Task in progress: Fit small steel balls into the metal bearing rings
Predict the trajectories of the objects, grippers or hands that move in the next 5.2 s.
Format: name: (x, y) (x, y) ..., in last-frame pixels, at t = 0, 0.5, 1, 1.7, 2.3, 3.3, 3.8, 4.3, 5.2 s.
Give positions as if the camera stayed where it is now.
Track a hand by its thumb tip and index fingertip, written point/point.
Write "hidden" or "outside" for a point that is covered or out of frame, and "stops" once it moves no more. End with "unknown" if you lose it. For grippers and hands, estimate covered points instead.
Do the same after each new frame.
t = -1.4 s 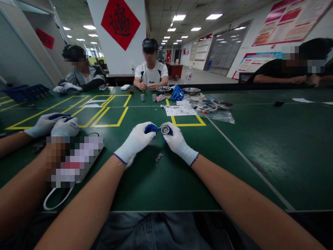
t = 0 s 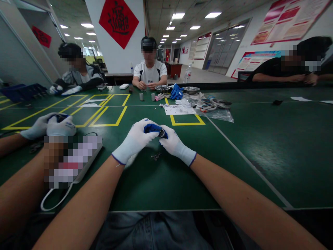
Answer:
cylindrical metal bearing ring: (162, 133) (162, 133) (165, 135) (164, 135) (163, 133) (166, 126) (166, 130) (166, 128) (165, 133)
left hand: (158, 133)/(160, 131) (160, 134)/(160, 133) (163, 135)/(159, 136) (161, 136)/(159, 136) (159, 132)/(156, 130) (165, 157)/(168, 147) (163, 157)/(167, 149) (160, 151)/(163, 147) (162, 135)/(161, 137)
right hand: (160, 139)/(158, 135) (160, 140)/(158, 137) (159, 139)/(160, 137) (159, 139)/(160, 138) (160, 138)/(158, 135) (164, 135)/(161, 131) (164, 134)/(161, 131) (164, 133)/(161, 130) (160, 137)/(159, 134)

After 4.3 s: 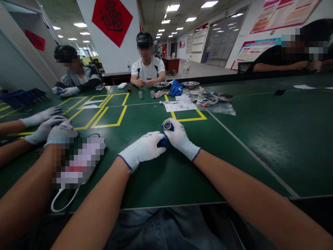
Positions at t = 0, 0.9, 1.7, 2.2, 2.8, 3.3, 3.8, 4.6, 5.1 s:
cylindrical metal bearing ring: (168, 126) (167, 131) (166, 131) (165, 127) (157, 123) (159, 123) (161, 127) stops
left hand: (163, 149)/(166, 145) (164, 133)/(163, 135) (163, 133)/(161, 130) (165, 134)/(165, 125) (160, 127)/(158, 120) (161, 128)/(159, 118) (162, 131)/(160, 123) stops
right hand: (166, 131)/(163, 128) (162, 135)/(161, 133) (163, 136)/(161, 134) (162, 134)/(161, 114) (163, 130)/(162, 122) (164, 131)/(160, 128) (164, 129)/(158, 123) stops

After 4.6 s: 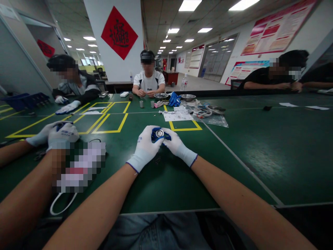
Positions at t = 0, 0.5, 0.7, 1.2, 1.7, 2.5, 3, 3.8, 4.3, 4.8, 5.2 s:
cylindrical metal bearing ring: (160, 134) (161, 134) (160, 133) (159, 134) (161, 133) (162, 136) (161, 137) (161, 138) (160, 139) (158, 142) (158, 144)
left hand: (160, 138)/(159, 129) (161, 138)/(160, 130) (161, 137)/(159, 129) (159, 137)/(157, 130) (161, 136)/(159, 130) (143, 128)/(138, 126) (139, 125)/(136, 124) (142, 128)/(141, 127) (130, 131)/(120, 127) (126, 129)/(117, 128) (124, 128)/(110, 127)
right hand: (161, 139)/(157, 132) (161, 139)/(158, 132) (160, 138)/(159, 132) (160, 139)/(158, 130) (161, 140)/(158, 131) (159, 138)/(159, 133) (158, 140)/(157, 134) (159, 141)/(157, 135) (158, 142)/(156, 136) (157, 145)/(153, 139) (157, 145)/(153, 140)

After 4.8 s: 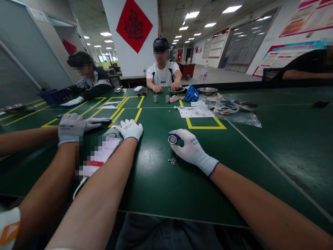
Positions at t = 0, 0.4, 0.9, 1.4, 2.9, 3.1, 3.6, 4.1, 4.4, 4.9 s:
cylindrical metal bearing ring: (173, 140) (172, 142) (173, 140) (180, 134) stops
left hand: (139, 124)/(130, 123) (137, 123)/(124, 122) (144, 126)/(131, 124) (164, 139)/(168, 131) (170, 126)/(174, 123) (169, 128)/(175, 124) (175, 134)/(177, 125) (177, 133)/(179, 124) (177, 131)/(180, 125) (171, 127)/(179, 125)
right hand: (171, 143)/(168, 136) (172, 143)/(168, 136) (172, 142)/(168, 136) (178, 137)/(173, 131) stops

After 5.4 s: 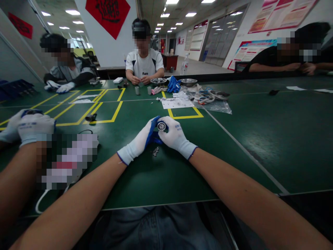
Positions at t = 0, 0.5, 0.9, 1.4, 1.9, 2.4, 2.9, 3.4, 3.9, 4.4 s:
cylindrical metal bearing ring: (162, 126) (162, 127) (162, 126) (163, 126) (164, 119) (164, 119) (159, 122) (163, 119) (161, 121) (160, 123)
left hand: (156, 122)/(161, 116) (158, 125)/(160, 117) (150, 114)/(164, 117) (146, 114)/(162, 118) (150, 120)/(153, 121) (154, 159)/(157, 141) (154, 154)/(157, 147) (151, 153)/(151, 147) (153, 154)/(153, 146) (157, 152)/(155, 142)
right hand: (160, 130)/(156, 125) (160, 130)/(157, 127) (161, 130)/(156, 125) (161, 130)/(157, 125) (159, 125)/(158, 118) (158, 123)/(159, 119) (156, 125)/(156, 121) (159, 122)/(159, 118) (158, 124)/(158, 120) (158, 126)/(156, 121)

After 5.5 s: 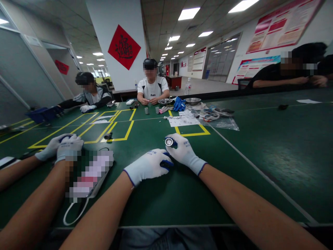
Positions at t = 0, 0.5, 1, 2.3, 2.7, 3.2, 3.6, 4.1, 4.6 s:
left hand: (169, 172)/(173, 169) (166, 172)/(169, 169) (160, 173)/(170, 162) (160, 170)/(171, 161) (160, 167)/(170, 164) (162, 168)/(169, 164) (161, 169)/(169, 164) (164, 146)/(164, 142) (164, 148)/(166, 137)

